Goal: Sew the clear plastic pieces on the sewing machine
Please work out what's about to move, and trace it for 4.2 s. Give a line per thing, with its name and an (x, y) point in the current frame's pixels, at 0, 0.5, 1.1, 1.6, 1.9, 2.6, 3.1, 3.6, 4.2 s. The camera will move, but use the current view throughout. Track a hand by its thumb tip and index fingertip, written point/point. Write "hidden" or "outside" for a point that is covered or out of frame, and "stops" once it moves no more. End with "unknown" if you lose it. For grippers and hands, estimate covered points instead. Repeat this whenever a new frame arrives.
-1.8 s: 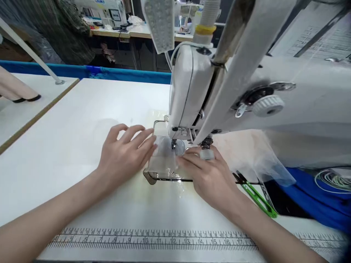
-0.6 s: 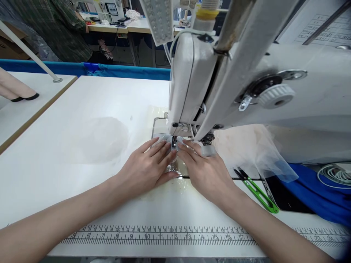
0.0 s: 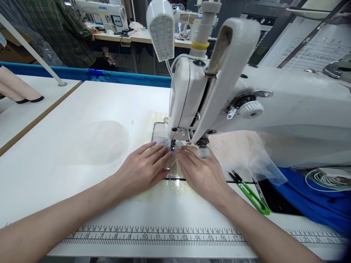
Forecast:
clear plastic piece: (171, 156) (170, 156) (170, 157) (171, 155) (169, 154) (169, 151) (168, 148) (130, 219) (69, 186)
left hand: (170, 168)/(175, 155) (164, 163)/(173, 159) (166, 168)/(173, 160) (166, 163)/(172, 155) (166, 168)/(172, 161) (166, 160)/(172, 152) (159, 150)/(165, 146) (150, 179)/(156, 187) (42, 152)/(68, 156)
right hand: (187, 158)/(176, 155) (181, 161)/(176, 163) (178, 167)/(175, 163) (178, 163)/(176, 159) (181, 166)/(175, 161) (184, 158)/(175, 152) (187, 159)/(176, 153) (159, 195)/(159, 201) (97, 159)/(100, 167)

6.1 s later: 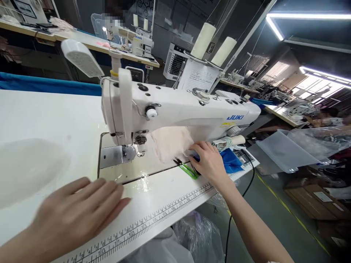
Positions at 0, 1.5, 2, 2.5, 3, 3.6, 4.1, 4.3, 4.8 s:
clear plastic piece: hidden (147, 186) (132, 203) (129, 200) (127, 191) (126, 191) (124, 191) (124, 193) (127, 192)
left hand: (129, 200)/(128, 196) (139, 183)/(130, 178) (139, 180)/(133, 186) (125, 176)/(112, 188) (120, 174)/(130, 174) (120, 175)/(127, 171) (119, 176)/(121, 173) (120, 179)/(127, 172) (116, 179)/(120, 176)
right hand: (194, 154)/(191, 150) (159, 164)/(167, 174) (119, 235)/(119, 239) (124, 184)/(130, 178) (131, 171)/(132, 178) (132, 173)/(125, 173) (133, 173)/(128, 176) (132, 178)/(133, 183) (128, 172)/(126, 178)

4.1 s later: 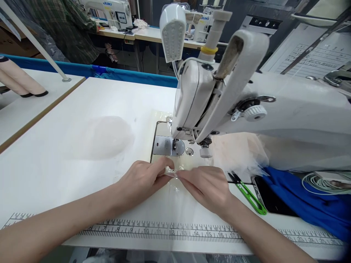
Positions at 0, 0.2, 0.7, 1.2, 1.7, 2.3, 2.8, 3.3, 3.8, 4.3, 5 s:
clear plastic piece: (173, 190) (173, 192) (173, 189) (176, 179) (174, 173) (176, 172) (176, 172) (176, 171) (176, 168) (177, 165) (176, 164)
left hand: (170, 171)/(171, 168) (170, 175)/(178, 170) (164, 171)/(168, 169) (169, 174)/(172, 172) (171, 173)/(176, 165) (171, 169)/(177, 162) (171, 170)/(177, 161) (171, 168)/(177, 159) (170, 164)/(177, 155) (171, 165)/(177, 155) (169, 163)/(174, 157)
right hand: (183, 174)/(179, 175) (183, 179)/(183, 185) (177, 169)/(174, 174) (179, 157)/(177, 163) (178, 160)/(174, 148) (191, 159)/(181, 149) (197, 155)/(188, 144) (189, 163)/(177, 155) (189, 161)/(178, 152) stops

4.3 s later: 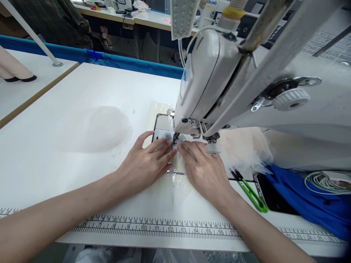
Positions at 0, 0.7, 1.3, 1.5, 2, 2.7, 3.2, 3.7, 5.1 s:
clear plastic piece: (177, 161) (177, 160) (176, 161) (179, 156) (177, 150) (174, 158) (174, 153) (174, 153) (174, 147)
left hand: (172, 160)/(178, 150) (170, 158)/(175, 152) (156, 157)/(161, 167) (169, 155)/(173, 152) (172, 153)/(157, 160) (165, 169)/(177, 163) (168, 164)/(177, 157) (168, 155)/(179, 147) (169, 158)/(178, 151)
right hand: (191, 157)/(180, 146) (193, 157)/(181, 149) (187, 169)/(181, 162) (195, 159)/(185, 154) (194, 152)/(186, 149) (185, 173)/(176, 173) (186, 165)/(177, 165) (183, 155)/(179, 153) (182, 154)/(178, 155)

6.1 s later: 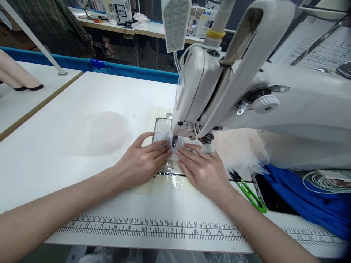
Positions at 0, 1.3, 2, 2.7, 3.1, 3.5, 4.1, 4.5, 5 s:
clear plastic piece: (172, 146) (173, 145) (171, 151) (175, 153) (174, 153) (175, 154) (174, 157) (173, 157) (173, 153)
left hand: (165, 158)/(174, 153) (170, 159)/(170, 144) (167, 156)/(173, 154) (173, 168)/(175, 153) (173, 168)/(175, 153) (174, 175)/(176, 153) (167, 167)/(175, 157) (166, 167)/(174, 159) (165, 162)/(173, 156)
right hand: (181, 160)/(177, 154) (183, 154)/(180, 145) (189, 164)/(175, 158) (183, 157)/(179, 146) (182, 157)/(180, 146) (182, 159)/(178, 152) (183, 168)/(176, 167) (182, 170)/(175, 169) (184, 165)/(176, 164)

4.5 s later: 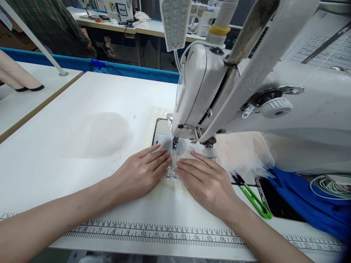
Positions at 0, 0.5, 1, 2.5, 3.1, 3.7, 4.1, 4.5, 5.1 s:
clear plastic piece: (173, 159) (174, 155) (175, 150) (173, 151) (172, 150) (172, 149) (171, 147) (171, 147) (165, 157)
left hand: (166, 170)/(174, 162) (165, 165)/(174, 158) (172, 144)/(172, 152) (167, 164)/(174, 155) (169, 167)/(173, 155) (169, 167)/(175, 154) (170, 166)/(174, 153) (170, 160)/(173, 146) (174, 198)/(189, 196)
right hand: (183, 173)/(176, 172) (185, 168)/(177, 166) (187, 152)/(183, 156) (184, 161)/(177, 159) (190, 162)/(177, 158) (193, 160)/(177, 154) (193, 158)/(178, 153) (190, 157)/(178, 151) (195, 164)/(178, 155)

